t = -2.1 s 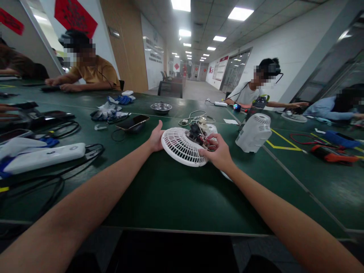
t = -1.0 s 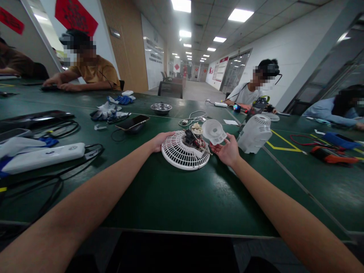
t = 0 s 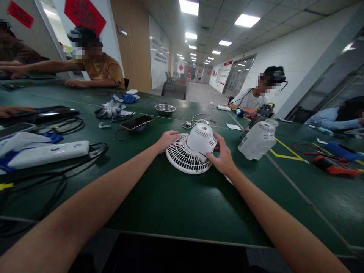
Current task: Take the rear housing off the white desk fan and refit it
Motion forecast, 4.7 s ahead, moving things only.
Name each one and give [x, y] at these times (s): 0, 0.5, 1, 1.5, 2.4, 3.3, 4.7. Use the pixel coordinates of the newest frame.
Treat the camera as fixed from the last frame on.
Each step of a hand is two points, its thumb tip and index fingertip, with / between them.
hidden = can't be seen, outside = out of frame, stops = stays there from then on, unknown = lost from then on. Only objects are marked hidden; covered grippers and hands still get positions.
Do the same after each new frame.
white desk fan with round grille and motor: [189, 153] [189, 157] [189, 162] [188, 163] [188, 163] [189, 162] [196, 158]
left hand: [180, 135]/[181, 134] [192, 148]/[194, 136] [194, 152]/[194, 143] [192, 154]/[195, 142] [193, 156]/[195, 137] [194, 157]/[197, 136] [196, 160]/[198, 128]

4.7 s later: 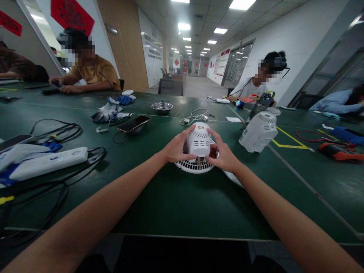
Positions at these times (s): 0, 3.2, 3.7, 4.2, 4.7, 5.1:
left hand: [195, 158]/[194, 125] [192, 154]/[190, 123] [192, 154]/[190, 124] [180, 129]/[179, 126] [179, 131]/[179, 132] [182, 135]/[180, 132]

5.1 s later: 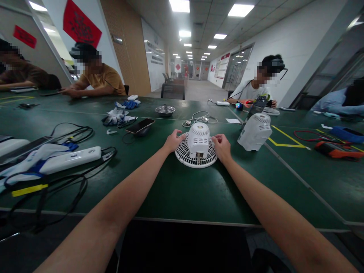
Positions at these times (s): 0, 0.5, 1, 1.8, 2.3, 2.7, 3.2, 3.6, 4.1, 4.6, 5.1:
white desk fan with round grille and motor: [196, 152] [193, 144] [194, 145] [196, 144] [208, 130] [203, 137] stops
small white vented rear housing: [198, 140] [200, 132] [202, 132] [205, 132] [218, 135] [217, 140] [226, 133] [227, 134] [227, 134] hidden hidden
large white plastic fan housing: [255, 132] [255, 132] [255, 132] [255, 132] [255, 132] [255, 132] [255, 132] [255, 132] [257, 130] [236, 117] [249, 123]
left hand: [185, 134]/[182, 133] [181, 132]/[177, 131] [180, 133]/[177, 142] [181, 132]/[177, 144] [184, 128]/[185, 126] [192, 136]/[190, 136] [188, 137]/[187, 136] stops
right hand: [213, 136]/[215, 138] [200, 143]/[209, 128] [202, 143]/[210, 129] [205, 146]/[214, 128] [223, 130]/[217, 130] [220, 133]/[217, 134] [224, 141]/[228, 135] [254, 137]/[274, 128] [247, 142]/[264, 138] [228, 130]/[242, 125] [243, 135]/[260, 127]

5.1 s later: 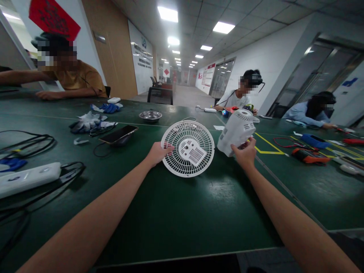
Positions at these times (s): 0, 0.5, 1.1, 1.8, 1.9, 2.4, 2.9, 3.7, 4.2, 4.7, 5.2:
white desk fan with round grille and motor: [188, 149] [187, 148] [187, 147] [187, 148] [187, 148] [187, 148] [187, 147] [188, 148] [188, 143] [179, 162] [180, 162]
small white vented rear housing: hidden hidden hidden hidden hidden [249, 127] [214, 143] hidden hidden [204, 142] [204, 142]
large white plastic fan housing: [236, 133] [240, 137] [241, 138] [244, 138] [244, 138] [242, 144] stops
left hand: [174, 148]/[173, 147] [173, 148]/[173, 147] [174, 148]/[172, 146] [173, 148]/[172, 146] [173, 148]/[173, 146] [174, 147]/[172, 146] [173, 148]/[172, 147] [174, 147]/[173, 147] [161, 132]/[169, 144] [167, 140]/[170, 147] [169, 143]/[170, 148]
right hand: [231, 144]/[245, 136] [237, 147]/[250, 139] [238, 140]/[252, 136] [240, 141]/[257, 134] [241, 141]/[258, 134] [241, 140]/[261, 130] [209, 147]/[218, 142] unknown

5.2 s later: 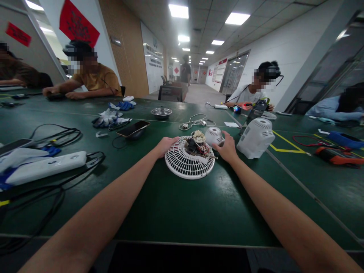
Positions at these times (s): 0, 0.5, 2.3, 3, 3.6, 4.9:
right hand: [214, 144]/[222, 131] [228, 134]/[224, 133] [224, 133]/[221, 134] [223, 134]/[221, 133] unknown

